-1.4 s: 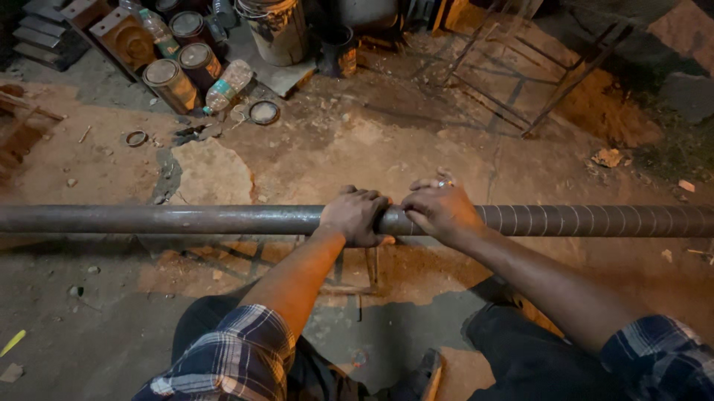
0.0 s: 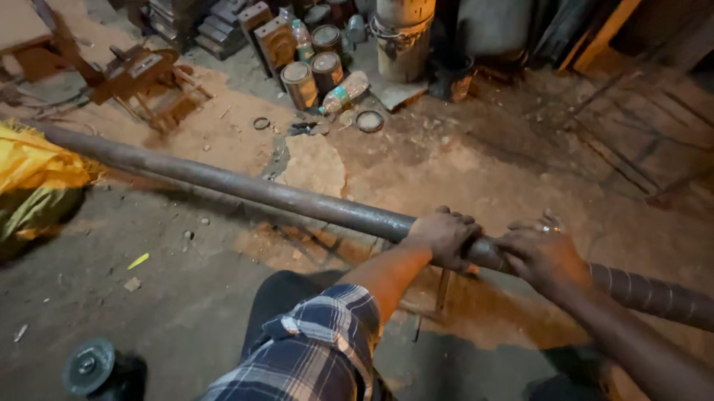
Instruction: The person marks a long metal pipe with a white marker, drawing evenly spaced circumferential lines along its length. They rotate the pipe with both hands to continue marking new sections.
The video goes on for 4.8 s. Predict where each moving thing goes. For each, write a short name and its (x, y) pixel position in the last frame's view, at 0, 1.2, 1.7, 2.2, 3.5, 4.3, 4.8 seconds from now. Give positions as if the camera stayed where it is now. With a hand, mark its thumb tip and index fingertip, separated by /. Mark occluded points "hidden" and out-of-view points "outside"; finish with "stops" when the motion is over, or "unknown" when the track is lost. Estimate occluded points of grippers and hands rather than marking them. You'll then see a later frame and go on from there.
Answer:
left hand: (472, 273)/(479, 233) (469, 273)/(476, 235) (474, 274)/(477, 234) (472, 273)/(477, 234) (469, 277)/(476, 240) (465, 277)/(482, 228) (363, 249)/(376, 221)
right hand: (510, 258)/(501, 245) (505, 259)/(496, 243) (505, 255)/(501, 242) (506, 252)/(501, 239) (502, 254)/(502, 245) (516, 237)/(517, 231) (512, 231)/(515, 224)

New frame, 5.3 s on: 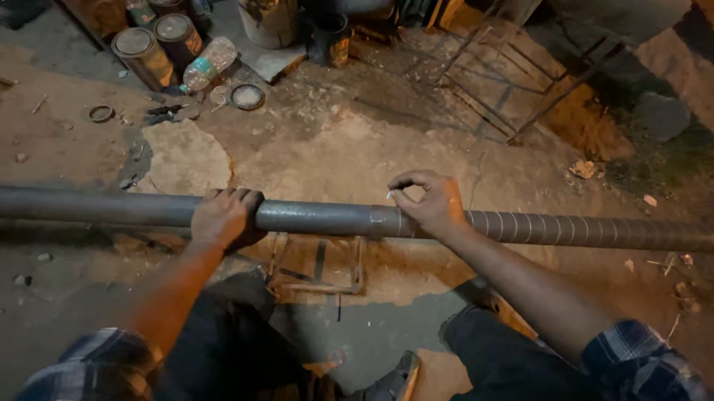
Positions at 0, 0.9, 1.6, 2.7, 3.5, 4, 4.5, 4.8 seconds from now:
long metal pipe with white lines: (368, 221) (340, 217) stops
small white chalk marker: (389, 195) (365, 203) stops
left hand: (266, 222)/(259, 196) (262, 215)/(255, 193) (263, 214)/(253, 192) (263, 227)/(255, 199) (255, 207)/(260, 192) (246, 230)/(255, 218) (258, 208)/(261, 195) (253, 223)/(262, 201)
right hand: (393, 194)/(394, 184) (366, 202)/(362, 190) (365, 204)/(362, 193) (369, 210)/(358, 191) (368, 206)/(358, 190) stops

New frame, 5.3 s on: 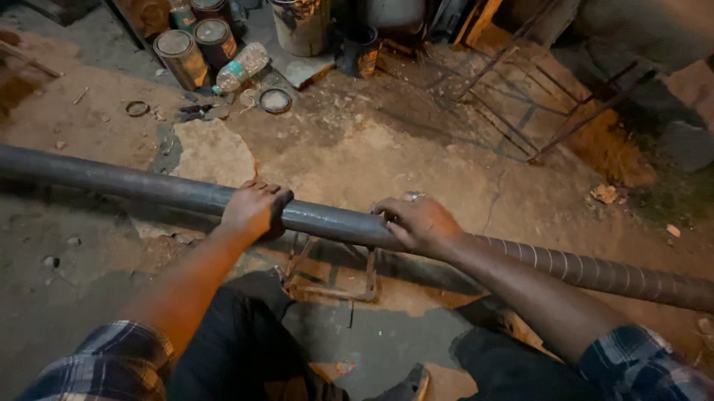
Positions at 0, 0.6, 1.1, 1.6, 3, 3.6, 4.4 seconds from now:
long metal pipe with white lines: (366, 229) (361, 230) (360, 231) (357, 231) (354, 239) (358, 245) (357, 248)
small white chalk marker: (386, 224) (383, 220) (381, 222) hidden hidden (491, 253) hidden
left hand: (280, 214)/(291, 194) (283, 208)/(289, 195) (272, 232)/(282, 216) (268, 238)/(281, 220) (277, 253)/(295, 229) (312, 248)/(324, 195) (381, 256)/(387, 233)
right hand: (389, 228)/(378, 211) (387, 222)/(374, 208) (384, 224)/(373, 208) (395, 219)/(387, 195) outside (497, 262)/(499, 182) (445, 274)/(422, 259)

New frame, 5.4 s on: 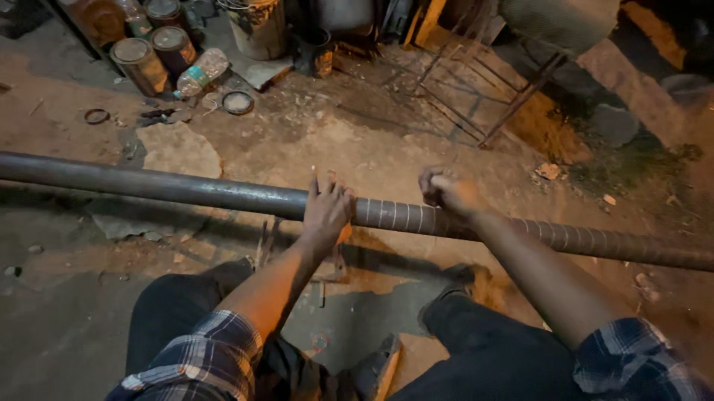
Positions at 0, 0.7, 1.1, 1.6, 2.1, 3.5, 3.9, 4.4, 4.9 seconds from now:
long metal pipe with white lines: (329, 208) (329, 208) (333, 206) (347, 212) (370, 212) (354, 211) (355, 211) (339, 209) (339, 210)
left hand: (353, 197)/(347, 192) (344, 214)/(347, 195) (352, 201)/(353, 187) (362, 201)/(362, 196) (385, 215)/(388, 203) (369, 210)/(373, 200) (367, 222)/(369, 206) (349, 227)/(354, 205) (358, 230)/(362, 206)
right hand: (399, 179)/(396, 182) (407, 239)/(410, 207) (408, 242)/(412, 209) (420, 241)/(429, 217) (449, 243)/(450, 216) stops

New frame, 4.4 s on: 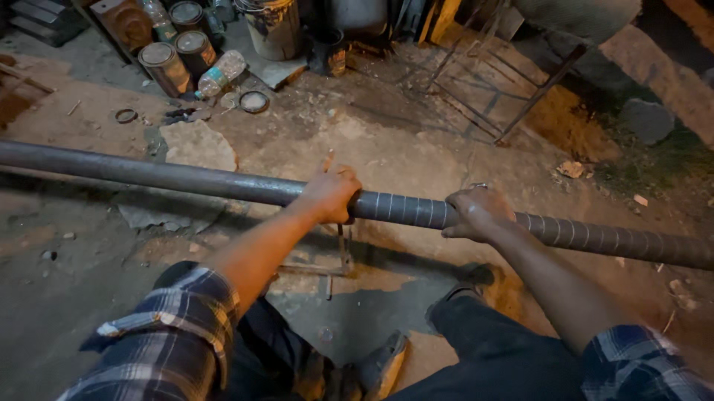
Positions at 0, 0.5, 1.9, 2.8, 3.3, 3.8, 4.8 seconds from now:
long metal pipe with white lines: (338, 200) (338, 202) (338, 199) (338, 201) (342, 202) (342, 202) (353, 204)
left hand: (348, 218)/(353, 197) (356, 221)/(361, 198) (356, 217)/(368, 186) (361, 221)/(367, 192) (363, 223)/(368, 194) (361, 222)/(365, 197) (316, 216)/(335, 157)
right hand: (447, 237)/(449, 211) (445, 238)/(445, 211) (432, 233)/(437, 208) stops

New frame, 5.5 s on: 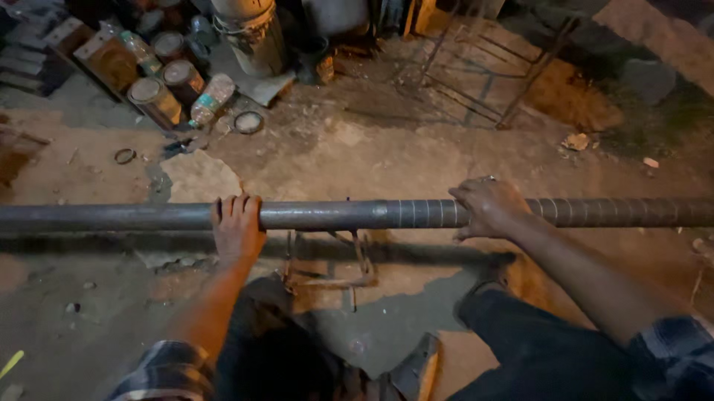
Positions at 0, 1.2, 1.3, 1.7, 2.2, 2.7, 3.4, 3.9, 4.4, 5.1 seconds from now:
long metal pipe with white lines: (363, 214) (367, 214) (367, 213) (368, 213) (367, 214) (365, 214) (368, 219) (376, 219) (367, 213) (344, 211)
small white chalk marker: hidden hidden hidden hidden hidden hidden hidden (473, 171) (393, 194) (360, 194)
left hand: (262, 215)/(260, 190) (275, 237)/(279, 185) (302, 234)/(306, 182) (382, 231)/(381, 186) (378, 232)/(380, 195) (374, 233)/(379, 195) (385, 238)/(385, 198) (379, 241)/(374, 178) (249, 243)/(256, 207) (243, 222)/(241, 205)
right hand: (458, 243)/(452, 192) (454, 190)/(457, 185) (456, 189)/(458, 183) (465, 190)/(469, 180) (464, 194)/(460, 188) (464, 191)/(459, 186) (474, 186)/(461, 180) (453, 161)/(452, 149) (384, 189)/(383, 184) (354, 192)/(355, 187)

